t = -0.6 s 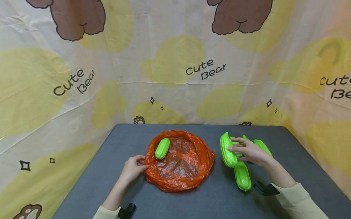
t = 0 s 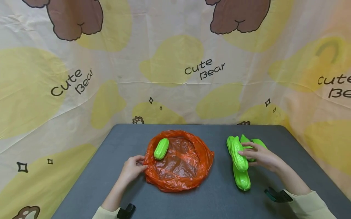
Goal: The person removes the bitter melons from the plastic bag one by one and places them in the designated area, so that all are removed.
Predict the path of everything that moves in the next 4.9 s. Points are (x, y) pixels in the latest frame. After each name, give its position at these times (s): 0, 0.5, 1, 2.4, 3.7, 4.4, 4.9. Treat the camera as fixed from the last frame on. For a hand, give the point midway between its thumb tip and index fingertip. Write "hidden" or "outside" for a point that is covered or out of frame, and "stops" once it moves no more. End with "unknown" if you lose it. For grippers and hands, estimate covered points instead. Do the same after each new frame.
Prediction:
green bitter melon: (239, 155) (246, 158) (252, 163) (257, 176) stops
right hand: (238, 149) (247, 152) (253, 157) (257, 169) (257, 169) (261, 166) (265, 153)

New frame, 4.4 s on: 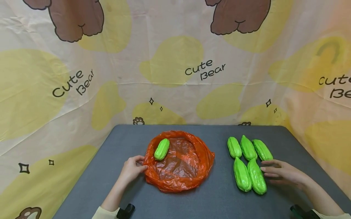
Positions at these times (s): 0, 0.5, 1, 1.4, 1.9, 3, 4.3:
right hand: (262, 167) (266, 154) (250, 141) (236, 136) (223, 133) (193, 136) (168, 143)

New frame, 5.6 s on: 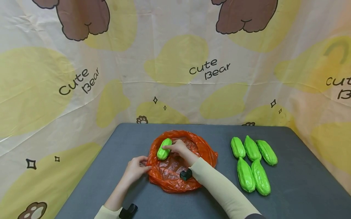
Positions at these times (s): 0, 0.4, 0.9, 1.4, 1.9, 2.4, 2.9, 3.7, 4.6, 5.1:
green bitter melon: (164, 149) (163, 149) (163, 149) (163, 148) (164, 146) (166, 144) (166, 145) (173, 144) (191, 146) (204, 150)
right hand: (163, 147) (164, 145) (162, 146) (162, 144) (164, 141) (164, 139) (164, 138) (172, 138) (189, 140) (203, 143)

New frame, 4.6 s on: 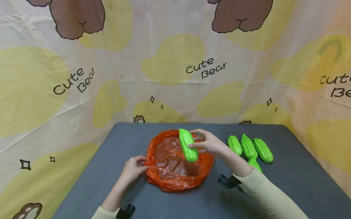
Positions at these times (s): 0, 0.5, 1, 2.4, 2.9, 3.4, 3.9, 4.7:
green bitter melon: (188, 145) (201, 149) (213, 152) (249, 156) (261, 162) (270, 167) (275, 174) (272, 176)
right hand: (186, 139) (200, 142) (211, 145) (250, 149) (261, 154) (272, 160) (278, 168) (274, 170)

